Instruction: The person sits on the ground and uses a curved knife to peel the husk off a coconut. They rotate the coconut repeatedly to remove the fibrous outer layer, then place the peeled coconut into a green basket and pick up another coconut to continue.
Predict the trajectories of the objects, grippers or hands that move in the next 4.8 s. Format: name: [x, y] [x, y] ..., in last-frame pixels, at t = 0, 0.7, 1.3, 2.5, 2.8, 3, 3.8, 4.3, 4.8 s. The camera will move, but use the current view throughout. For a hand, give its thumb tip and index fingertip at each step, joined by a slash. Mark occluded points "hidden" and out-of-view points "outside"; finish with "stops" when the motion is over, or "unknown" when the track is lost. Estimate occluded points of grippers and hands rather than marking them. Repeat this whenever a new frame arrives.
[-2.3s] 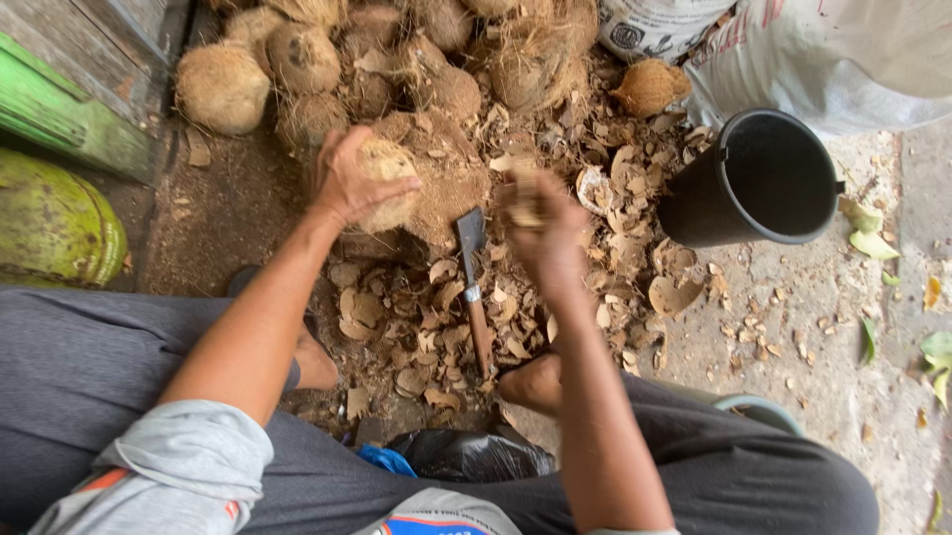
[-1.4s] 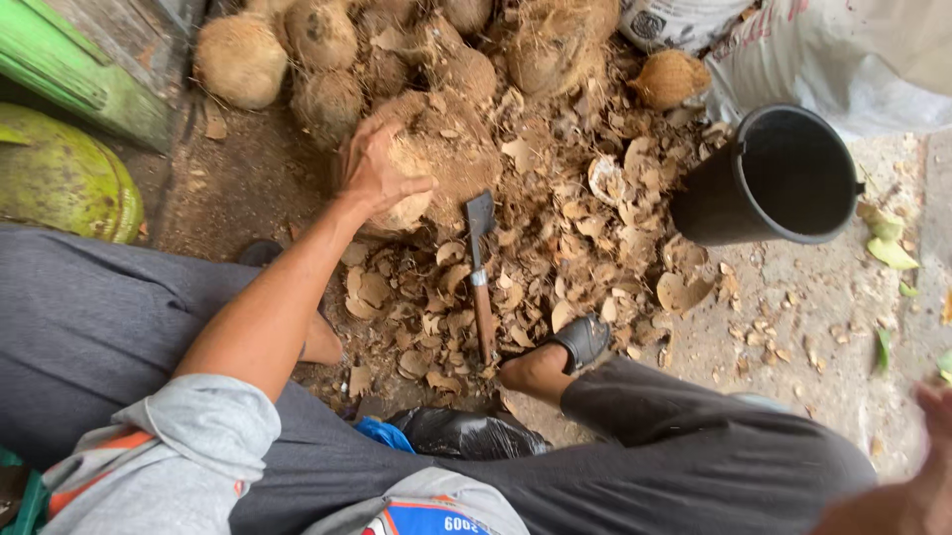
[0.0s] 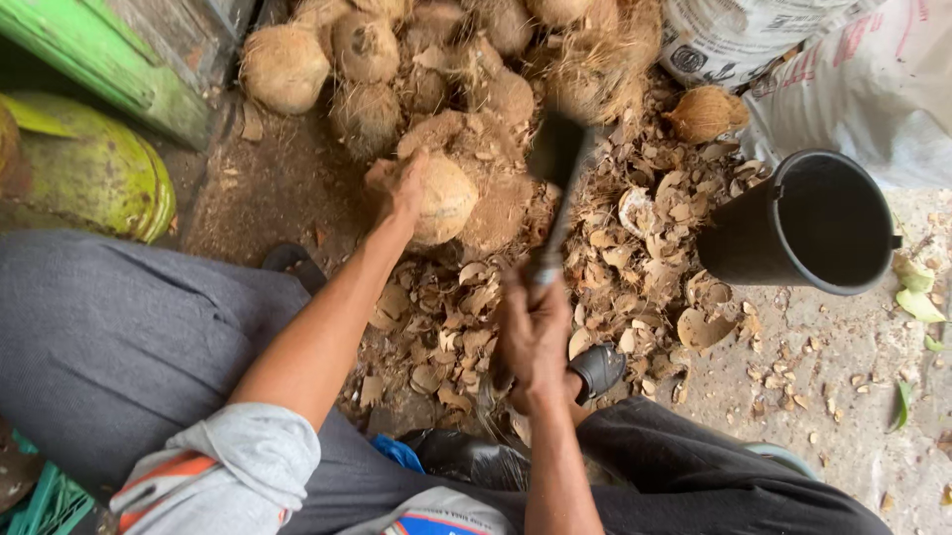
pale brown coconut: [434, 199] [436, 194] [444, 194] [435, 200] [436, 197] [439, 194] [436, 203] [427, 220] [431, 202]
wooden-handled cleaver knife: [553, 245] [488, 255] [578, 225] [505, 251] [517, 251] [524, 232] [495, 244] [492, 270] [490, 254]
left hand: [423, 150]/[409, 167] [428, 143]/[420, 162] [432, 156]/[414, 173] [434, 141]/[428, 156] [441, 145]/[416, 142] [435, 151]/[425, 140] [435, 156]/[423, 179] [438, 182]/[423, 186] [441, 169]/[423, 168]
right hand: [513, 283]/[515, 287] [478, 262]/[475, 280] [513, 260]/[512, 284] [477, 262]/[476, 287] [488, 255]/[481, 276] [481, 255]/[482, 282] [470, 265]/[467, 288] [472, 283]/[475, 303] [464, 276]/[471, 297]

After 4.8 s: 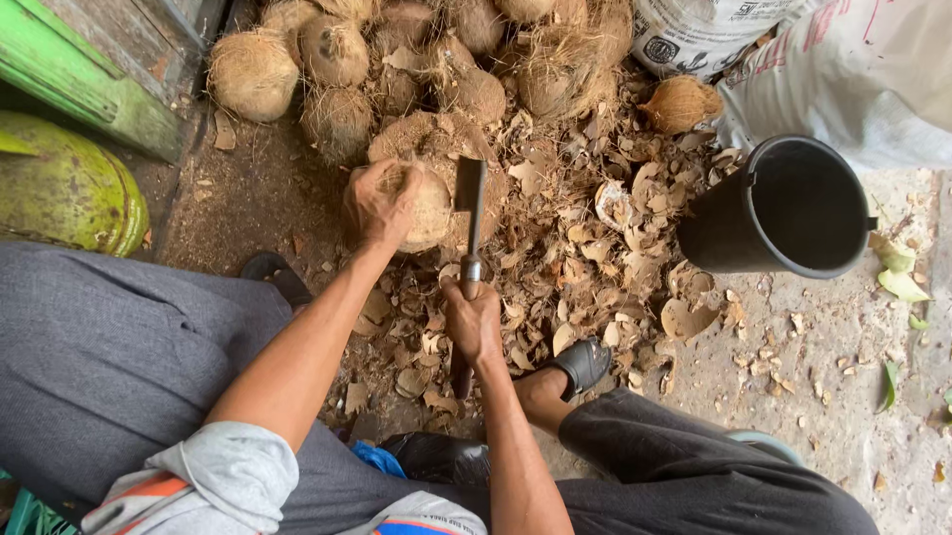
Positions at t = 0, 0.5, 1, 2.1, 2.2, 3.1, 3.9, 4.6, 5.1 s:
wooden-handled cleaver knife: [472, 256] [458, 256] [506, 230] [454, 266] [477, 264] [456, 278] [474, 259] [539, 243] [463, 259]
left hand: [417, 173]/[400, 173] [417, 172]/[396, 166] [419, 172]/[402, 165] [378, 165]/[345, 171] [388, 168]/[350, 167] [398, 165]/[375, 178] [405, 152]/[379, 163] [392, 146]/[370, 159] [402, 145]/[386, 146]
right hand: [444, 280]/[453, 300] [442, 276]/[449, 298] [463, 256]/[462, 279] [431, 287]/[435, 303] [462, 288]/[462, 298] [438, 304]/[447, 317] [451, 281]/[461, 302] [469, 261]/[465, 290] [449, 271]/[452, 301]

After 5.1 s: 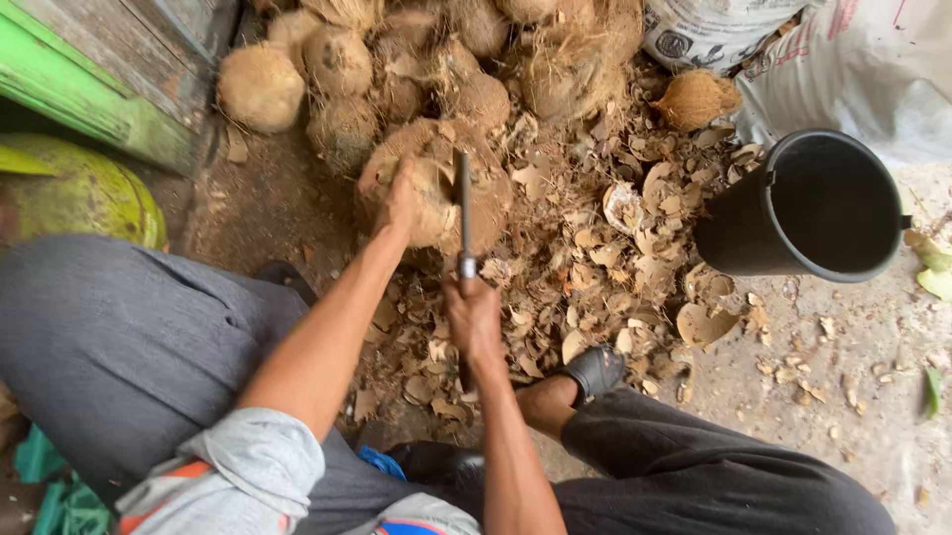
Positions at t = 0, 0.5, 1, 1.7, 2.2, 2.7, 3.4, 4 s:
pale brown coconut: [419, 204] [421, 207] [424, 196] [416, 200] [408, 205] [418, 200] [415, 206] [404, 220]
wooden-handled cleaver knife: [467, 256] [487, 251] [557, 226] [468, 256] [488, 240] [552, 227] [498, 238] [481, 264]
left hand: [408, 146]/[393, 147] [410, 152]/[393, 158] [412, 161]/[384, 167] [402, 166]/[406, 171] [400, 156]/[399, 169] [406, 158]/[402, 171] [404, 164]/[391, 187] [380, 174]/[376, 184]
right hand: [454, 267]/[456, 297] [459, 266]/[457, 268] [485, 253]/[485, 285] [451, 287]/[453, 296] [464, 264]/[470, 291] [478, 258]/[480, 286] [456, 266]/[460, 296] [463, 281]/[464, 297]

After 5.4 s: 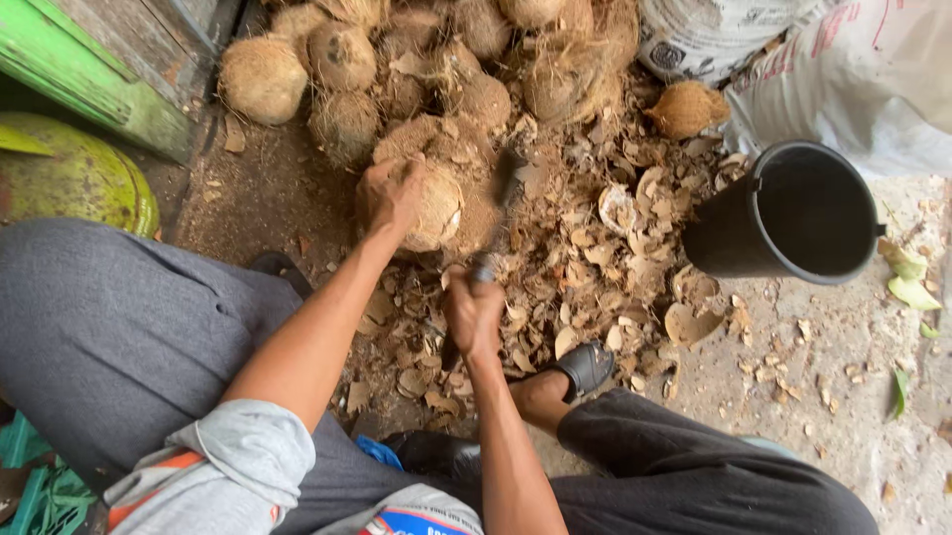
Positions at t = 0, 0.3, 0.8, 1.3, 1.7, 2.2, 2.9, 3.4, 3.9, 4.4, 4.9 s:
wooden-handled cleaver knife: [489, 253] [509, 244] [470, 252] [465, 251] [470, 247] [463, 249] [474, 246] [468, 260] [520, 232] [466, 265] [489, 248]
left hand: [418, 159]/[402, 166] [418, 159]/[417, 176] [411, 157]/[392, 160] [401, 166]/[397, 175] [394, 165]/[383, 189] [398, 158]/[383, 171] [406, 171]/[402, 200] [406, 157]/[374, 166] [406, 165]/[399, 183] [393, 160]/[364, 176] [402, 154]/[372, 169]
right hand: [449, 262]/[455, 291] [462, 259]/[464, 289] [452, 278]/[451, 288] [439, 280]/[444, 296] [442, 267]/[445, 293] [441, 265]/[441, 294] [453, 267]/[453, 290] [443, 277]/[440, 295] [468, 261]/[474, 284] [446, 284]/[449, 296] [454, 269]/[454, 293]

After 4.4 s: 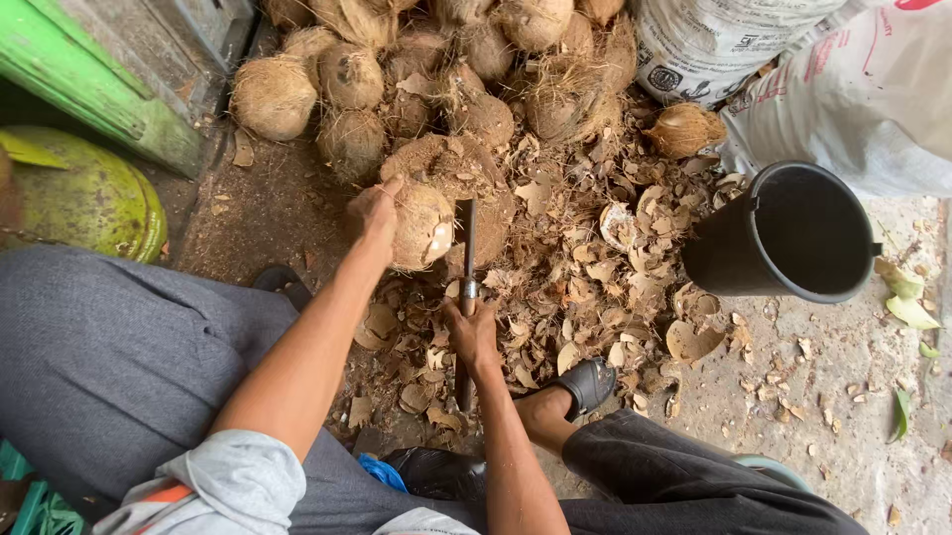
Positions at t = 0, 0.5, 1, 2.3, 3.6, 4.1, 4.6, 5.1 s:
wooden-handled cleaver knife: [469, 282] [492, 267] [460, 272] [476, 279] [468, 286] [482, 261] [467, 279] [522, 244]
left hand: [398, 177]/[369, 192] [407, 173]/[377, 185] [408, 168]/[361, 190] [399, 186]/[395, 194] [395, 179]/[393, 192] [399, 180]/[399, 191] [424, 184]/[399, 202] [414, 179]/[409, 200]
right hand: [448, 301]/[451, 313] [457, 287]/[457, 311] [440, 284]/[448, 314] [454, 297]/[457, 311] [447, 297]/[446, 314] [452, 283]/[455, 311] [454, 303]/[452, 314] [482, 274]/[481, 302]

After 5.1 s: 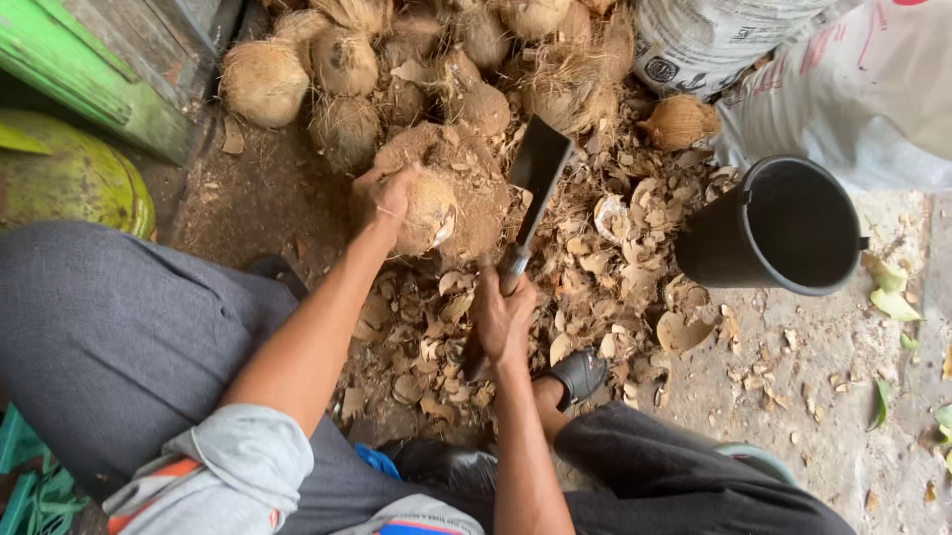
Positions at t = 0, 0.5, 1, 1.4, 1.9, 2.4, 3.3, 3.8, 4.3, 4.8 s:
pale brown coconut: [416, 211] [415, 218] [416, 222] [417, 215] [414, 224] [420, 219] [416, 239] [397, 224] [403, 217] [406, 216]
wooden-handled cleaver knife: [522, 244] [488, 271] [466, 271] [484, 267] [471, 275] [527, 256] [490, 273] [478, 266] [513, 250] [531, 253]
left hand: [414, 177]/[408, 198] [417, 179]/[405, 183] [414, 182]/[392, 177] [413, 179]/[402, 189] [415, 198]/[400, 201] [418, 172]/[402, 187] [416, 187]/[404, 184] [391, 178]/[383, 194] [389, 177]/[386, 184] [400, 180]/[389, 198]
right hand: [481, 273]/[480, 301] [457, 277]/[460, 301] [445, 280]/[447, 305] [450, 293]/[460, 308] [442, 303]/[454, 327] [477, 270]/[477, 299] [464, 286]/[467, 305] [455, 283]/[458, 305] [462, 276]/[464, 304] [470, 269]/[471, 303]

